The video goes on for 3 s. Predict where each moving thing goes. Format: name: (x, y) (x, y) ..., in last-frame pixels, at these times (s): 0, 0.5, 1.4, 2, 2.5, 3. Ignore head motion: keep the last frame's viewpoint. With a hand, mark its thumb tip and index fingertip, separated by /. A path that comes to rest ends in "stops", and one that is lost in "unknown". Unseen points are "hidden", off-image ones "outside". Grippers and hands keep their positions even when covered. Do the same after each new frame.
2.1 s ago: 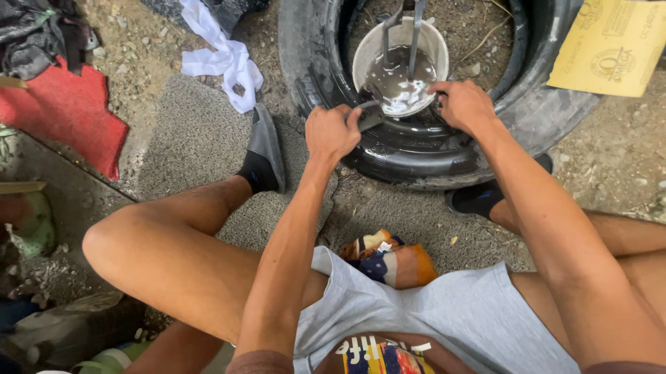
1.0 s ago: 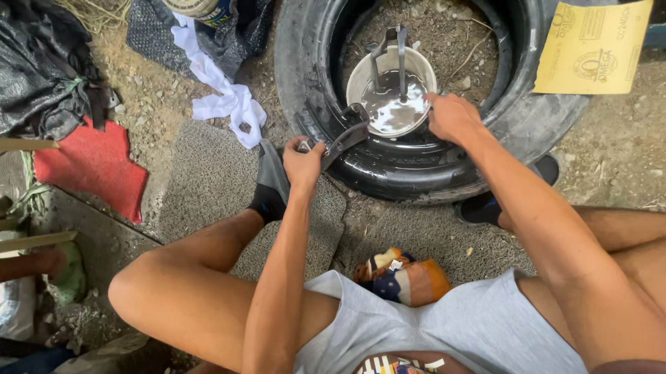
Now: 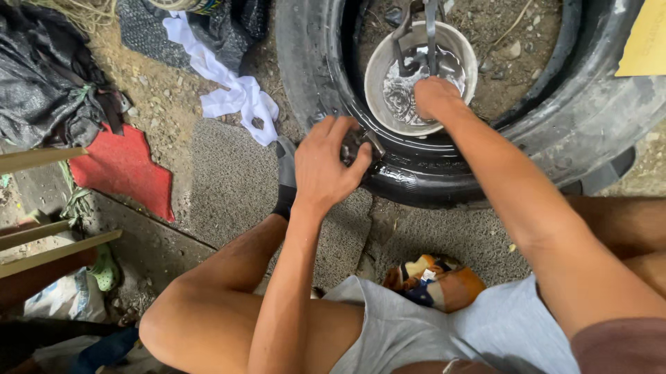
dark metal lever bracket: (359, 148) (365, 155) (362, 122) (371, 117) stops
small black and yellow sandpaper piece: hidden (376, 100) hidden hidden (422, 126) hidden
left hand: (369, 146)/(354, 122) (358, 138)/(356, 136) (370, 115)/(366, 106) (378, 114)/(372, 104) (379, 113)/(371, 105) (383, 118)/(376, 111)
right hand: (424, 104)/(422, 99) (364, 108)/(359, 102) (385, 151)/(390, 141) (379, 133)/(387, 109) (405, 127)/(403, 116) (386, 126)/(389, 115)

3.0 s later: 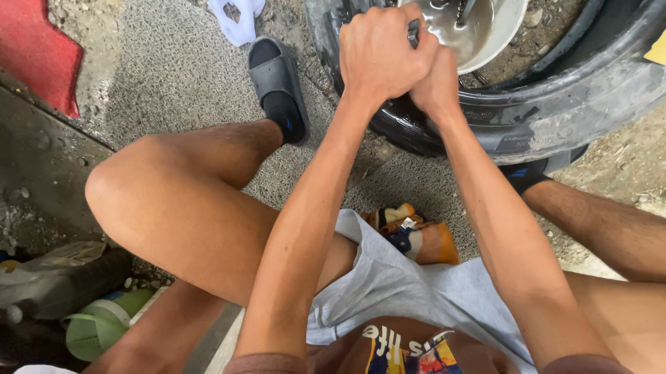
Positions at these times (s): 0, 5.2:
right hand: (404, 56)/(409, 44) (423, 32)/(431, 31)

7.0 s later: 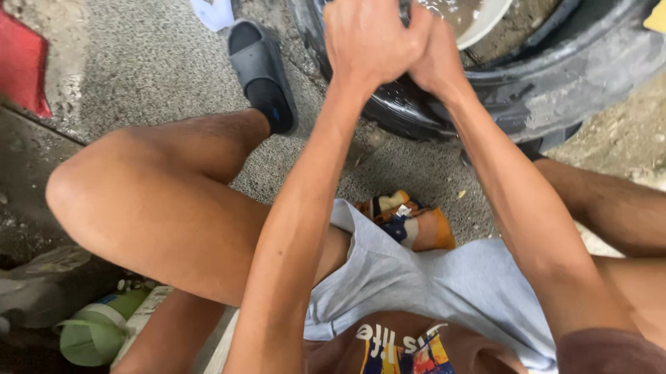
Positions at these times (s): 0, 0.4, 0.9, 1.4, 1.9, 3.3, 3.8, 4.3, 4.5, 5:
dark metal lever bracket: (405, 12) (411, 3) (404, 7) outside (399, 7) (401, 10) (406, 9) (407, 26) (405, 26) (398, 24)
small black and yellow sandpaper piece: hidden hidden hidden (422, 54) hidden (418, 64) (426, 31) outside (424, 8) hidden
left hand: (425, 0)/(409, 1) outside (419, 1)/outside outside outside (414, 1)/outside (418, 7)/outside (421, 16)/(412, 13) (417, 16)/(411, 12) (415, 12)/outside
right hand: (395, 32)/(400, 10) (389, 59)/(397, 48) (391, 35)/(399, 32) (391, 56)/(398, 53) (396, 40)/(401, 38) (389, 69)/(394, 65) (395, 28)/(404, 18) outside/(432, 9) (422, 19)/(419, 1) (399, 19)/(405, 23)

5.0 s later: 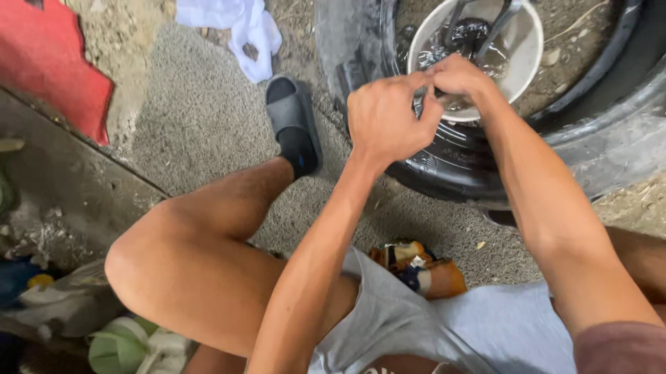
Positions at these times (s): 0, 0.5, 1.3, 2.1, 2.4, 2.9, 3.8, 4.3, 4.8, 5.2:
dark metal lever bracket: (419, 103) (419, 95) (412, 106) (413, 101) (412, 99) (416, 95) (416, 94) (408, 91) (405, 102) (410, 121)
small black and yellow sandpaper piece: hidden hidden hidden hidden (428, 119) (436, 116) (458, 71) (444, 80) (434, 87) (445, 37)
left hand: (436, 95)/(433, 75) (433, 91)/(426, 76) (424, 102)/(420, 88) (426, 100)/(422, 90) (427, 95)/(421, 90) (429, 86)/(421, 79) (431, 89)/(425, 83) (426, 87)/(422, 80) (419, 98)/(419, 92) (409, 76)/(412, 95)
right hand: (425, 79)/(430, 81) (437, 102)/(429, 91) (416, 90)/(421, 92) (421, 117)/(415, 99) (411, 130)/(416, 115) (415, 127)/(423, 112) (436, 65)/(448, 63) (437, 88)/(451, 76) (439, 93)/(434, 81) (434, 46)/(438, 32)

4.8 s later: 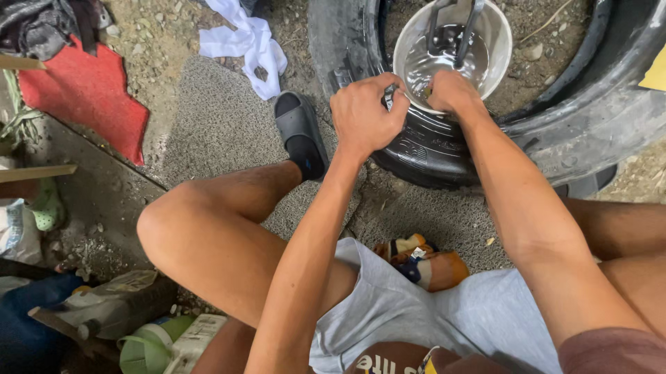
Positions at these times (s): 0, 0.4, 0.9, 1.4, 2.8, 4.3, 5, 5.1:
dark metal lever bracket: (389, 98) (395, 115) (396, 106) (409, 99) (411, 107) (413, 113) stops
small black and yellow sandpaper piece: (429, 91) (428, 43) (426, 51) (412, 83) (408, 88) (420, 83) (427, 90) (426, 90)
left hand: (400, 93)/(401, 88) (387, 72)/(397, 92) (406, 125)/(401, 76) (417, 128)/(403, 75) (421, 132)/(407, 84) (424, 136)/(403, 99) stops
right hand: (433, 96)/(429, 86) (419, 52)/(421, 40) (422, 68)/(420, 47) (433, 90)/(413, 74) (415, 91)/(412, 78) (420, 99)/(413, 78) (429, 104)/(428, 88) (426, 106)/(425, 89)

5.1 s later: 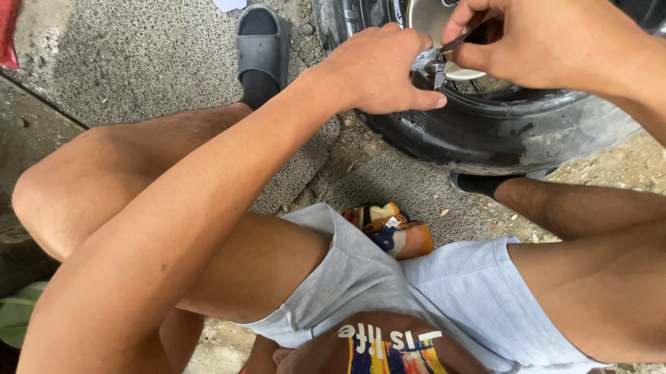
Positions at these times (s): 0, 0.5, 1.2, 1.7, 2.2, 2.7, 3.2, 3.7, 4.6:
dark metal lever bracket: (429, 71) (429, 72) (429, 72) (428, 75) (428, 72) (413, 93) (414, 99) (422, 86) (449, 74)
small black and yellow sandpaper piece: (460, 39) (454, 41) (456, 31) (453, 40) (461, 39) (437, 73) (437, 67) (443, 62) (457, 35)
left hand: (437, 103)/(418, 48) (435, 104)/(415, 57) (436, 104)/(416, 56) (436, 108)/(416, 58) (435, 108)/(409, 60) (437, 96)/(424, 51) (443, 90)/(437, 43) (447, 77)/(446, 56) (472, 42)/(468, 13)
right hand: (456, 61)/(457, 38) (441, 56)/(449, 36) (451, 50)/(456, 31) (447, 56)/(453, 39) (461, 39)/(458, 32) (449, 86)/(466, 62) (468, 75)/(458, 56) (503, 92)/(506, 66) (445, 89)/(478, 75)

